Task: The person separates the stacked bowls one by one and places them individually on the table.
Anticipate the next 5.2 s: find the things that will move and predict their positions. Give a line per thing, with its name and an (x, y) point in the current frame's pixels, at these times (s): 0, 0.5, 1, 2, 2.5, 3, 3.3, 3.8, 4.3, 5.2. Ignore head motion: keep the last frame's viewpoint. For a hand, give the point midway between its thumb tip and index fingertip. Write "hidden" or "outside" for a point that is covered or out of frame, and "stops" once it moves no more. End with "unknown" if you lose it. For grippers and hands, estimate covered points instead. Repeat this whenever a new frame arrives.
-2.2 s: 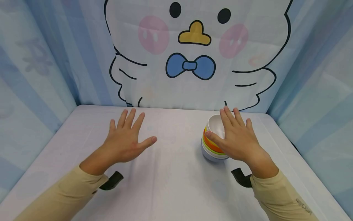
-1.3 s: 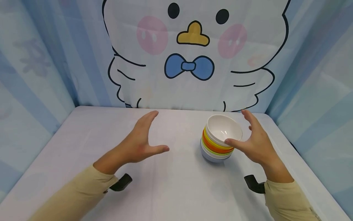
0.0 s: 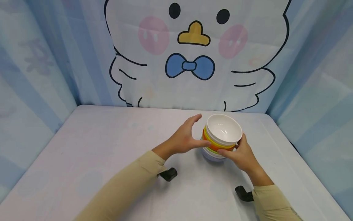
white bowl: (224, 128) (224, 128) (226, 128) (218, 111) (189, 104) (167, 107) (157, 110) (146, 115) (140, 116) (139, 116)
left hand: (207, 128) (219, 125) (224, 126) (214, 112) (187, 104) (165, 108) (155, 111) (144, 116) (138, 116) (135, 118)

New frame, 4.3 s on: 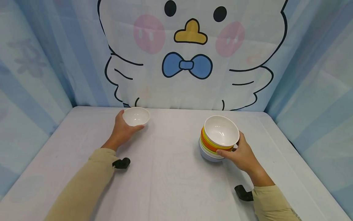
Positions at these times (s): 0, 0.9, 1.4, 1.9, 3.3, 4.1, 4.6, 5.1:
white bowl: (221, 131) (221, 131) (221, 131) (221, 131) (223, 130) (224, 130) (214, 117) (189, 110)
left hand: (135, 117) (132, 118) (133, 117) (145, 110) (219, 128) (219, 127) (209, 117) (185, 110)

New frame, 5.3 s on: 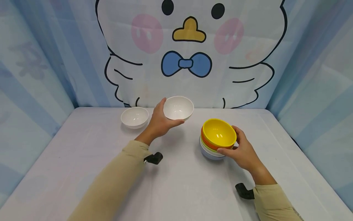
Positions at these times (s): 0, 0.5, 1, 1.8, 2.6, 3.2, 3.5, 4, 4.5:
white bowl: (179, 109) (167, 111) (162, 115) (162, 119) (162, 117) stops
left hand: (176, 109) (165, 112) (161, 116) (161, 119) (160, 120) (159, 119) (162, 118) (192, 122) (217, 131)

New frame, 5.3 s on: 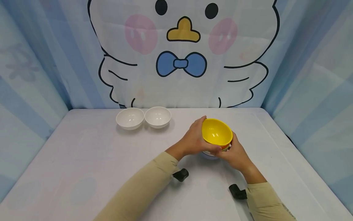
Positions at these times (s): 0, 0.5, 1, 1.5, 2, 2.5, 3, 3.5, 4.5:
yellow bowl: (217, 132) (217, 132) (217, 129) (206, 121) (186, 115) (162, 117) (142, 125) (124, 131) (125, 140)
left hand: (214, 130) (214, 130) (214, 127) (203, 120) (185, 115) (161, 117) (140, 125) (123, 131) (124, 137)

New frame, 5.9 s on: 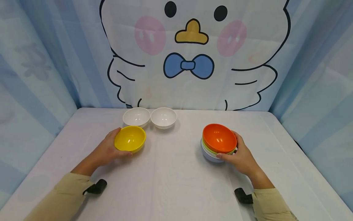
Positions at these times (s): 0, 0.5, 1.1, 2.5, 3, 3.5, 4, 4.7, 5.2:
orange bowl: (220, 138) (220, 138) (220, 138) (220, 138) (221, 138) (221, 138) (219, 135) (200, 123) (179, 123)
left hand: (129, 140) (130, 135) (171, 131) (215, 134) (218, 136) (218, 135) (216, 132) (199, 123) (178, 121)

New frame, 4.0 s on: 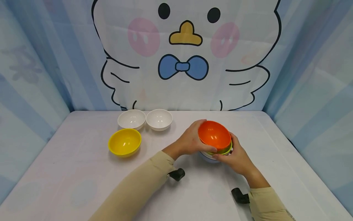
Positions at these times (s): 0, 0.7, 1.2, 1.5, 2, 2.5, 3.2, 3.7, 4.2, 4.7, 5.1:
orange bowl: (215, 136) (195, 124) (174, 124) (164, 124) (160, 129) (161, 134) (164, 139) (164, 141) stops
left hand: (212, 133) (195, 124) (174, 123) (164, 124) (159, 128) (161, 133) (163, 138) (164, 140) (164, 141) (162, 141) (161, 140)

